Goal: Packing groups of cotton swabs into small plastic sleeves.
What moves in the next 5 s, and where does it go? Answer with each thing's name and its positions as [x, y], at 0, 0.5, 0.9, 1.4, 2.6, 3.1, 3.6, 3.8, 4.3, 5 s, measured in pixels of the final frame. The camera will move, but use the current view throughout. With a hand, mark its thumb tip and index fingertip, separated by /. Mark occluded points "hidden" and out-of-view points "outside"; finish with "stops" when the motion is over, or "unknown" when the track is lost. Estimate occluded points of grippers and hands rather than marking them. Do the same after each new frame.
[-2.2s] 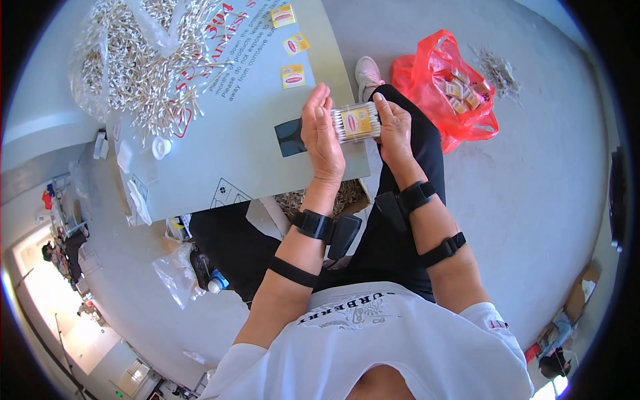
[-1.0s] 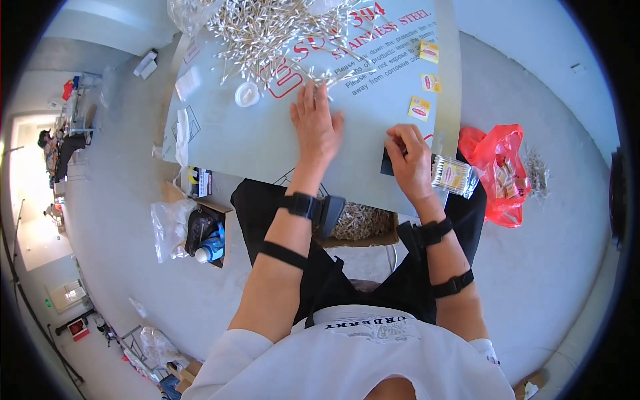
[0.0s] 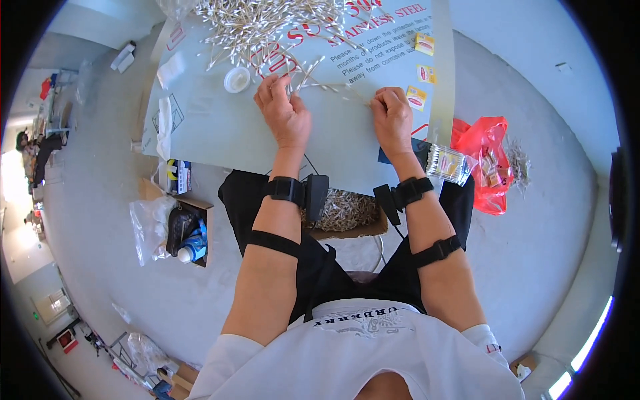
bunch of cotton swabs: [330, 89] [355, 105] [361, 112] [361, 125] [353, 120] [353, 120] [352, 125] [351, 136] stops
bunch of cotton swabs: hidden hidden hidden hidden [314, 62] [318, 70] [318, 70] [318, 70] [330, 69] [353, 90]
left hand: [296, 94]/[291, 80] [346, 123]/[349, 101] [348, 119]/[349, 100] [346, 123]/[348, 116] [314, 79]/[311, 76] [304, 69]/[313, 57] [341, 185]/[342, 180] [346, 203]/[346, 200] [316, 77]/[311, 70] [328, 99]/[333, 89]
right hand: [374, 102]/[378, 101] [372, 120]/[378, 111] [382, 128]/[387, 121] [373, 137]/[374, 132] [363, 133]/[373, 115] [363, 134]/[372, 113] [360, 139]/[367, 125] [363, 141]/[370, 134] [360, 142]/[371, 134] [359, 96]/[360, 90]

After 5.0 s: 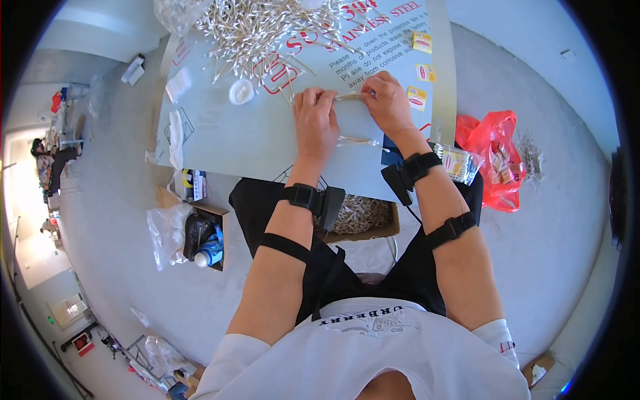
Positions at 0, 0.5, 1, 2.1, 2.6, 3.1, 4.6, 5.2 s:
bunch of cotton swabs: [358, 141] [358, 141] [358, 141] [358, 141] [358, 141] [358, 141] [359, 134] [370, 146]
left hand: [331, 105]/[335, 94] [329, 101]/[327, 90] [326, 99]/[320, 88] [316, 97]/[316, 91] [314, 99]/[312, 89] [317, 97]/[313, 93] [323, 77]/[323, 75] [379, 160]/[367, 121]
right hand: [361, 99]/[362, 94] [376, 101]/[377, 97] [370, 109]/[372, 99] [368, 97]/[368, 96] [368, 101]/[370, 92] [369, 99]/[372, 92] [374, 124]/[379, 122] [392, 105]/[392, 103]

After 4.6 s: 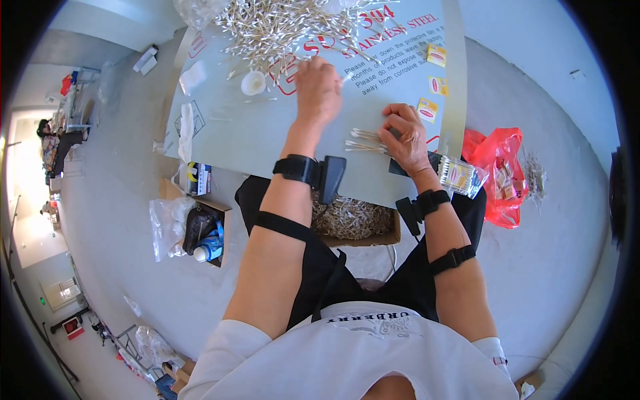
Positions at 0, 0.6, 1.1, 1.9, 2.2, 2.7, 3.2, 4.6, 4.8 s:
bunch of cotton swabs: [368, 141] [378, 154] [375, 141] stops
single cotton swab: hidden [335, 92] [335, 92] [335, 92] [335, 92] [335, 92] [335, 92] [334, 87] [357, 89]
left hand: [336, 82]/[336, 80] [386, 168]/[377, 129] [359, 127]/[343, 101] [385, 186]/[383, 142] [371, 174]/[376, 143] [364, 164]/[366, 160] [364, 167]/[364, 165] [325, 96]/[320, 89] [347, 90]/[345, 89]
right hand: [384, 132]/[389, 131] [402, 115]/[403, 113] [416, 130]/[408, 115] [424, 138]/[415, 122] [409, 146]/[409, 137] [400, 175]/[403, 171] [400, 177]/[406, 175] [411, 170]/[414, 171] [410, 170]/[413, 169]

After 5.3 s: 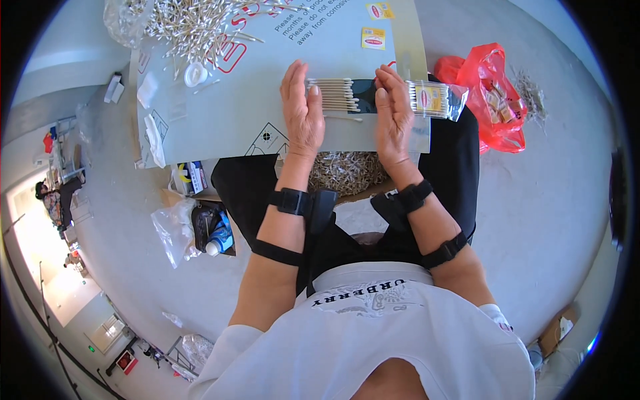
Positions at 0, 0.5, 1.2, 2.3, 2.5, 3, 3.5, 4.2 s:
bunch of cotton swabs: [334, 96] [353, 95] [355, 93] [369, 96] [368, 94] [395, 95] [395, 93] hidden
left hand: [323, 87]/[312, 67] [310, 78]/[310, 60] [339, 88]/[311, 60] [377, 118]/[361, 76] [372, 116]/[358, 76] [396, 119]/[382, 75] [403, 101]/[384, 63] [405, 79]/[401, 58]
right hand: [381, 88]/[380, 74] [389, 71]/[384, 58] [380, 88]/[386, 63] [381, 113]/[374, 82] [404, 98]/[407, 68] unknown

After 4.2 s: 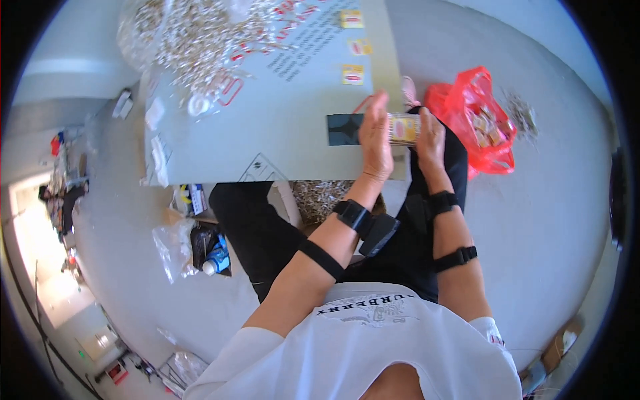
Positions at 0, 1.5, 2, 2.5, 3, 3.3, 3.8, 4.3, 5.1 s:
bunch of cotton swabs: hidden [265, 75] [278, 93] [284, 90] [288, 94] [287, 96] [307, 129] [307, 127] [302, 123]
left hand: [383, 112]/[381, 92] [269, 83]/[256, 67] [276, 115]/[259, 105] [274, 109]/[269, 107] [272, 111]/[269, 108] [271, 111]/[267, 108] [271, 116]/[265, 113] [283, 122]/[277, 117] [277, 94]/[270, 90]
right hand: [425, 109]/[414, 122] [337, 133]/[337, 130] [324, 131]/[329, 118] [310, 102]/[312, 97] [306, 91]/[307, 85] [306, 99]/[307, 93] [321, 129]/[321, 115] stops

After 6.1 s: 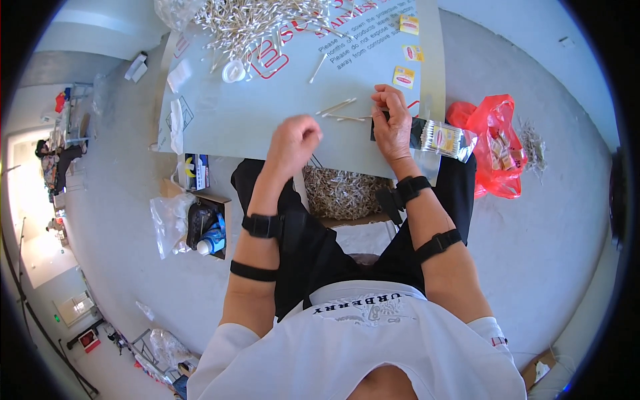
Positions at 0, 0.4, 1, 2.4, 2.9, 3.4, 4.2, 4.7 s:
left hand: [322, 142]/[316, 137] [325, 110]/[319, 104] [323, 87]/[319, 86] [324, 75]/[318, 73] [339, 45]/[338, 40] [336, 86]/[335, 82] [337, 19]/[335, 15] [345, 17]/[338, 15]
right hand: [377, 110]/[377, 98] [366, 118]/[366, 110] [357, 115]/[364, 98] [358, 124]/[363, 110] [358, 125]/[363, 112] [356, 124]/[361, 104] [358, 125]/[362, 106] [354, 125]/[357, 108]

